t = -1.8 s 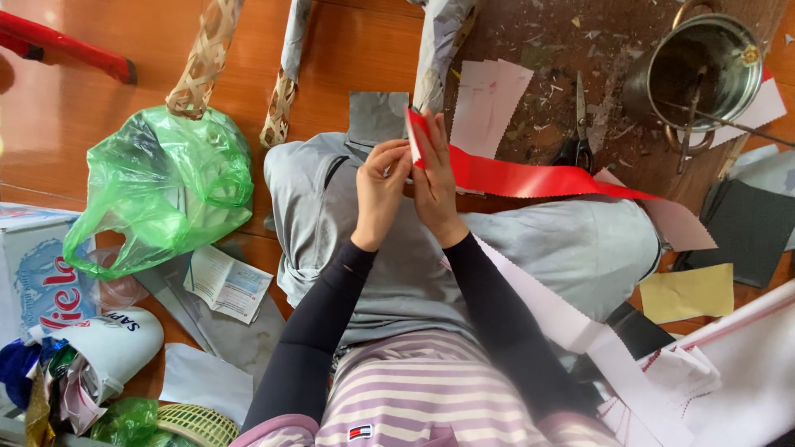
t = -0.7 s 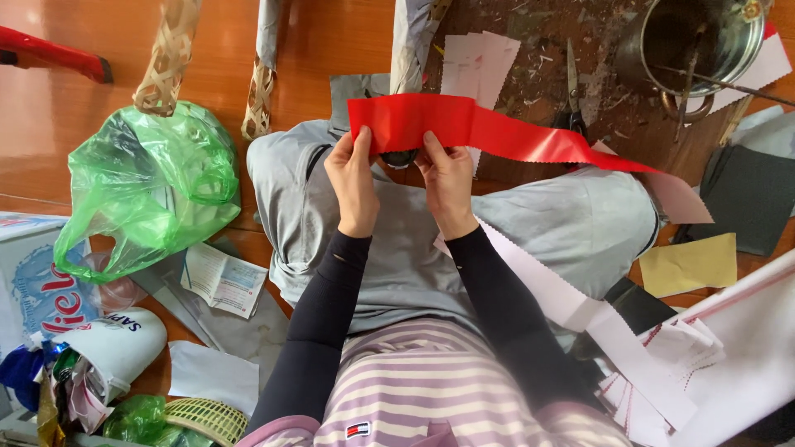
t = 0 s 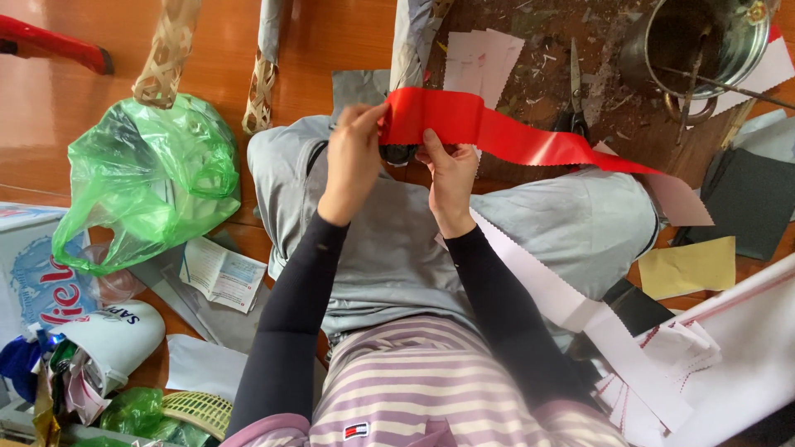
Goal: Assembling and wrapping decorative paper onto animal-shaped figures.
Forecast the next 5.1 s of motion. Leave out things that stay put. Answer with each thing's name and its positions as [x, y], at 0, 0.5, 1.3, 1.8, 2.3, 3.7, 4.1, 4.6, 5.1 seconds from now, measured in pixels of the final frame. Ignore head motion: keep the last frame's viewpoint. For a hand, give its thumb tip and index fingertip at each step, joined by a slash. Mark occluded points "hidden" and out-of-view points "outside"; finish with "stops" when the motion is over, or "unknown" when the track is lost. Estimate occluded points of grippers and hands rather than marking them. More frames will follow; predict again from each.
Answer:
long red paper strip: [515, 140] [521, 139] [515, 144] [505, 140] [498, 142] [429, 147] [424, 147] [424, 148] [481, 146]
gray paper-covered bamboo animal figure: [412, 31] [415, 30] [418, 25] [420, 26] [421, 26] outside outside outside [404, 2]
left hand: [380, 134]/[375, 101] [414, 144]/[374, 92] [416, 138]/[395, 104] [413, 138]/[405, 114] [418, 155]/[410, 123] [413, 163]/[408, 128] stops
right hand: [431, 133]/[429, 126] [432, 132]/[423, 126] [430, 146]/[427, 155] [420, 105]/[394, 125] [409, 125]/[411, 137] [412, 7]/outside [414, 13]/[486, 0] [426, 21]/[489, 5] [422, 128]/[413, 138]

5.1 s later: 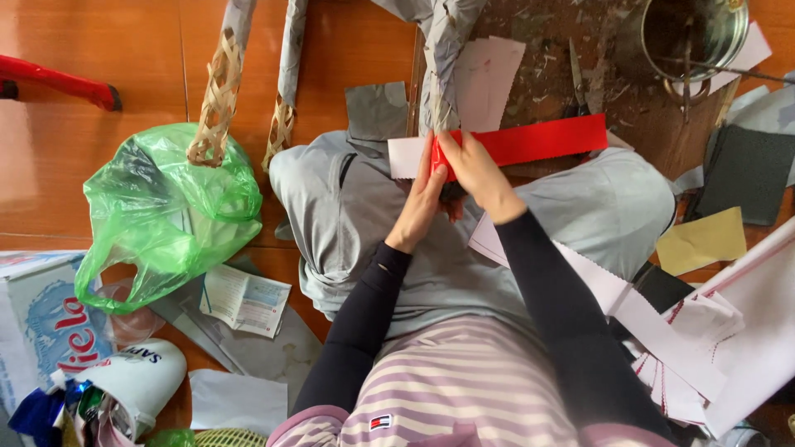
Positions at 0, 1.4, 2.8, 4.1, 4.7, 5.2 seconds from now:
long red paper strip: [503, 145] [501, 137] [393, 104] [481, 110] [408, 77] [490, 64]
gray paper-covered bamboo animal figure: [437, 19] [424, 10] [429, 4] outside outside outside
left hand: [439, 166]/[430, 134] [442, 140]/[436, 136] [378, 81]/[318, 48] [443, 124]/[427, 98] [396, 58]/[342, 12] [435, 82]/[407, 42]
right hand: [447, 134]/[435, 145] [459, 132]/[454, 132] [421, 105]/[417, 108] [432, 88]/[429, 99] [432, 83]/[433, 77] [468, 81]/[461, 75]

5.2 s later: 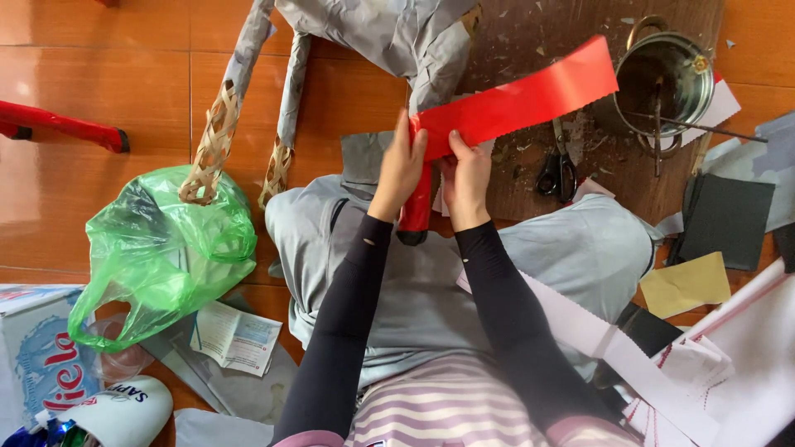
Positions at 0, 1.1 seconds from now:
long red paper strip: [478, 117] [424, 144]
left hand: [425, 132]/[399, 97] [442, 149]/[403, 104]
right hand: [457, 130]/[452, 125] [455, 86]/[421, 86]

